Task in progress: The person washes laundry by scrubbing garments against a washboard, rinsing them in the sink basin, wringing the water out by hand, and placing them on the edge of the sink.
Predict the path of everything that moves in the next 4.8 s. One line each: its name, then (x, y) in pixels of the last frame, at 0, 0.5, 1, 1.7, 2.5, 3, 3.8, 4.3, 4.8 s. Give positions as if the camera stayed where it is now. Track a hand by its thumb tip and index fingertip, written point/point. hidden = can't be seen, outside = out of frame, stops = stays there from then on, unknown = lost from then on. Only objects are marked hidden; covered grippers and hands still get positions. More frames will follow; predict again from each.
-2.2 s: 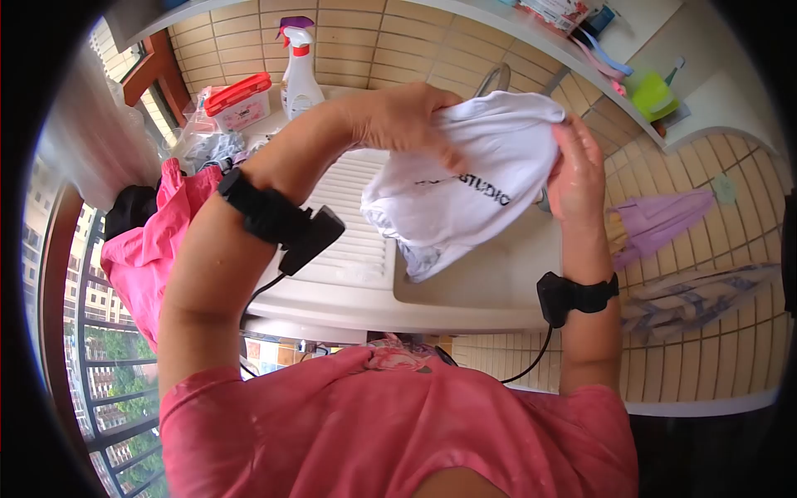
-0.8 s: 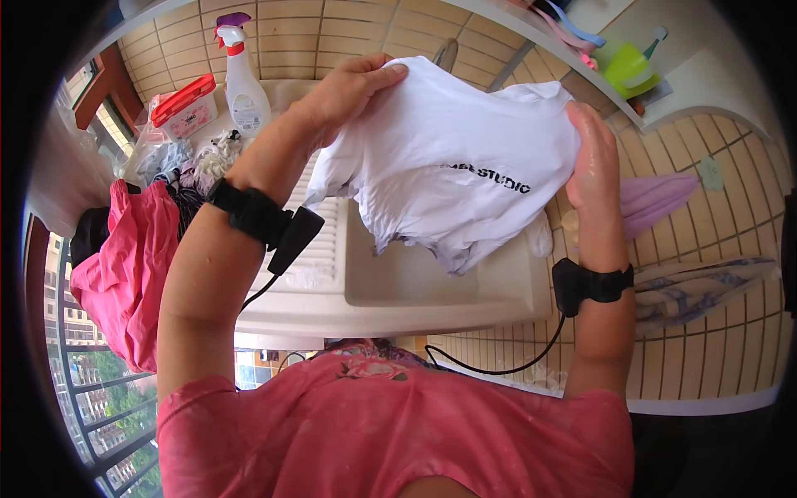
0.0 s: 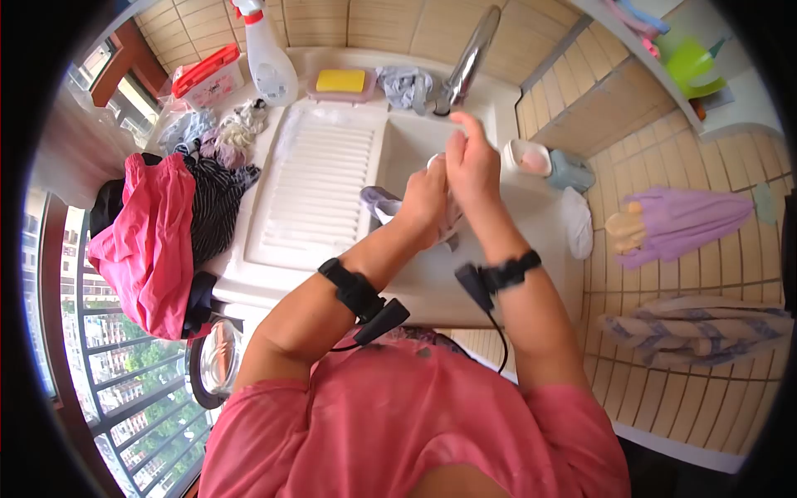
white T-shirt with black lettering: (430, 205) (432, 226) (420, 233) (429, 231) (427, 234) (418, 227) (507, 139) (427, 216) (496, 160)
left hand: (457, 161)/(453, 166) (412, 170)/(417, 185) (397, 197)/(390, 196) (426, 199)/(423, 195) (416, 181)/(427, 193) (409, 191)/(404, 195) (444, 152)/(441, 136) (413, 225)/(406, 207) (459, 234)/(440, 162)
right hand: (456, 132)/(455, 119) (449, 174)/(454, 174) (421, 198)/(426, 191) (426, 178)/(426, 172) (419, 183)/(422, 180) (426, 186)/(430, 183) (556, 127)/(556, 113) (445, 257)/(434, 246) (538, 140)/(521, 124)

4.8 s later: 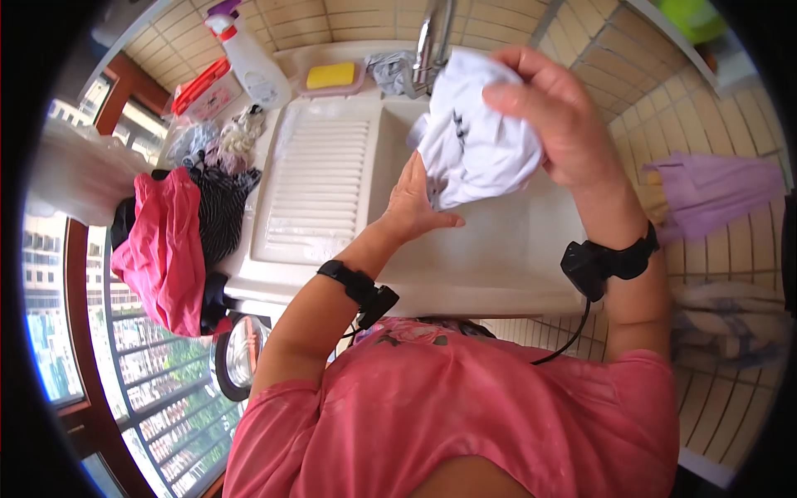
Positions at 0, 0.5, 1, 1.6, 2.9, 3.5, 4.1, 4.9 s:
white T-shirt with black lettering: (473, 134) (451, 155) (443, 184) (427, 208) (418, 201) (434, 175) (432, 192) (423, 175)
left hand: (455, 219)/(427, 144) (431, 121)/(441, 117) (433, 156)/(441, 144) (422, 189)/(423, 185) (412, 188)/(404, 182) (403, 124)/(433, 127) (446, 158)/(440, 159) (402, 145)/(408, 149)
right hand: (488, 101)/(473, 87) (526, 189)/(501, 201) (488, 155)/(448, 161) (425, 230)/(422, 216) (426, 222)/(433, 205) (458, 163)/(422, 172) (423, 212)/(414, 206) (433, 181)/(450, 160)

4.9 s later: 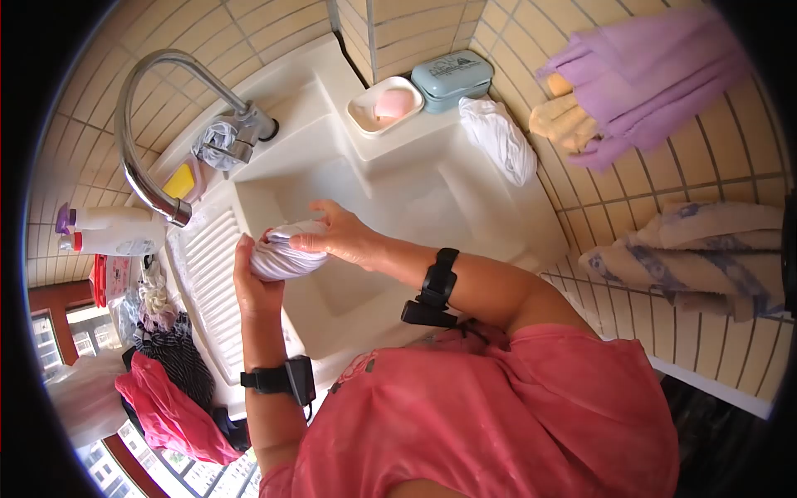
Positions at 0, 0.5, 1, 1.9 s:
white T-shirt with black lettering: (289, 251) (278, 282) (317, 263) (446, 270)
left hand: (251, 240)/(260, 236) (282, 241)/(288, 257) (333, 270)/(323, 272) (304, 289)/(327, 286)
right hand: (296, 260)/(310, 207) (285, 349)/(279, 343) (308, 347)/(304, 337) (464, 303)/(492, 250)

